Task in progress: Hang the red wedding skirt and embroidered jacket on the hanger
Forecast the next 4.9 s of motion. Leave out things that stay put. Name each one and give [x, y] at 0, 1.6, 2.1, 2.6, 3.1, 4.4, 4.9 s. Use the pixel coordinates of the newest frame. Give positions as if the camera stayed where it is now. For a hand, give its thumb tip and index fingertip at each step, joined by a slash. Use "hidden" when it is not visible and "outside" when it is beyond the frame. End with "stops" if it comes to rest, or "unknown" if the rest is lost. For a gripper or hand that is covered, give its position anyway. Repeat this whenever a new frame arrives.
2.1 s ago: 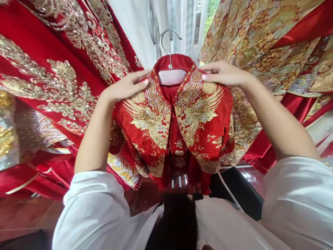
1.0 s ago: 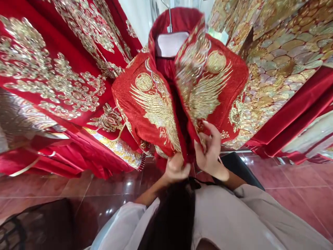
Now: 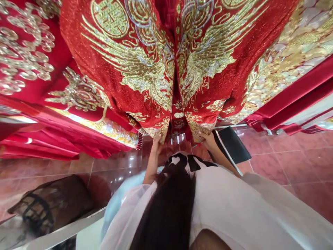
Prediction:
red jacket with gold embroidery: [176, 73] [176, 79] [176, 79] [177, 80] [178, 79] [172, 69] [176, 61]
right hand: [199, 133]/[201, 130] [184, 135]/[188, 129] [183, 139]/[184, 139] [184, 138]/[183, 142] [183, 135]/[184, 137] [187, 35]/[186, 37] outside

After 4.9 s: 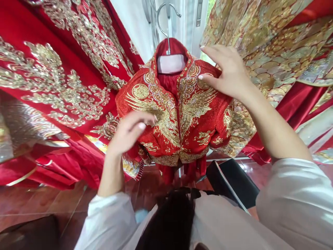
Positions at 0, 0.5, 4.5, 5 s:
red jacket with gold embroidery: [176, 111] [178, 119] [236, 141] [246, 172]
red pleated wedding skirt: [182, 171] [182, 171] [182, 125] [177, 125]
left hand: [153, 127]/[152, 123] [137, 74]/[136, 87] [150, 106]/[144, 98] [135, 96]/[132, 97]
right hand: [200, 79]/[201, 57] [213, 64]/[218, 78] [243, 115]/[239, 112] unknown

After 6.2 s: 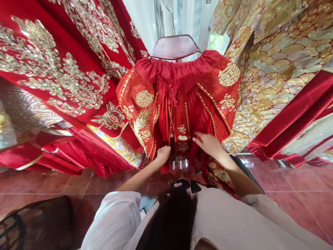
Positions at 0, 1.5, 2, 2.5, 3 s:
right hand: [194, 141]/[195, 137] [207, 99]/[205, 107] [268, 157]/[244, 144] unknown

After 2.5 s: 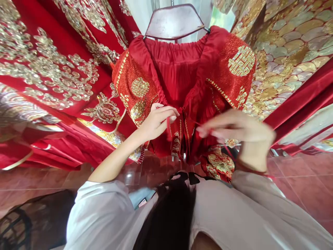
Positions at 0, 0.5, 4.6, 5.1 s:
red pleated wedding skirt: [182, 101] [179, 101] [188, 112] [192, 110]
hanger with metal hook: [174, 22] [174, 22] [166, 21] [169, 25]
left hand: [176, 118]/[176, 124] [176, 115]/[179, 121] [205, 53]/[204, 47] [218, 28]/[206, 36]

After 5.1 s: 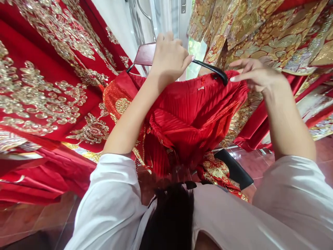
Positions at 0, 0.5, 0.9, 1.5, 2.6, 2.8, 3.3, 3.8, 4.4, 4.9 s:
red pleated wedding skirt: [182, 122] [177, 120] [172, 119] [167, 117] [167, 118] [167, 118] [169, 118] [169, 116] [167, 120] [178, 116]
hanger with metal hook: [153, 54] [151, 55] [149, 54] [156, 54] [156, 54] [156, 54] [156, 54] [156, 54] [156, 54] [145, 54]
left hand: [194, 57]/[185, 61] [188, 54]/[182, 55] [185, 62]/[182, 57] [117, 81]/[120, 92] [125, 65]/[123, 84] [116, 71]/[123, 85] [123, 71]/[128, 80] [127, 54]/[133, 76] [129, 71]/[119, 81] [187, 54]/[178, 55]

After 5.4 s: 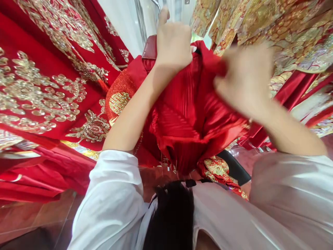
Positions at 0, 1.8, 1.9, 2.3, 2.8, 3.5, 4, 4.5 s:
red pleated wedding skirt: [182, 115] [170, 118] [170, 118] [170, 118] [171, 114] [172, 107] [171, 108] [171, 110]
hanger with metal hook: [153, 47] [162, 50] stops
left hand: [195, 46]/[186, 47] [124, 63]/[122, 75] [126, 68]/[124, 77] [122, 59]/[124, 82] [133, 83]/[116, 71] [170, 132]/[168, 137] [174, 144]/[172, 145] [172, 157]/[174, 157]
right hand: [215, 72]/[215, 70] [193, 52]/[208, 61] [196, 54]/[213, 61] [200, 51]/[217, 61] [209, 68]/[210, 58] [182, 122]/[188, 128] [191, 128]/[194, 132] [173, 157]/[175, 158]

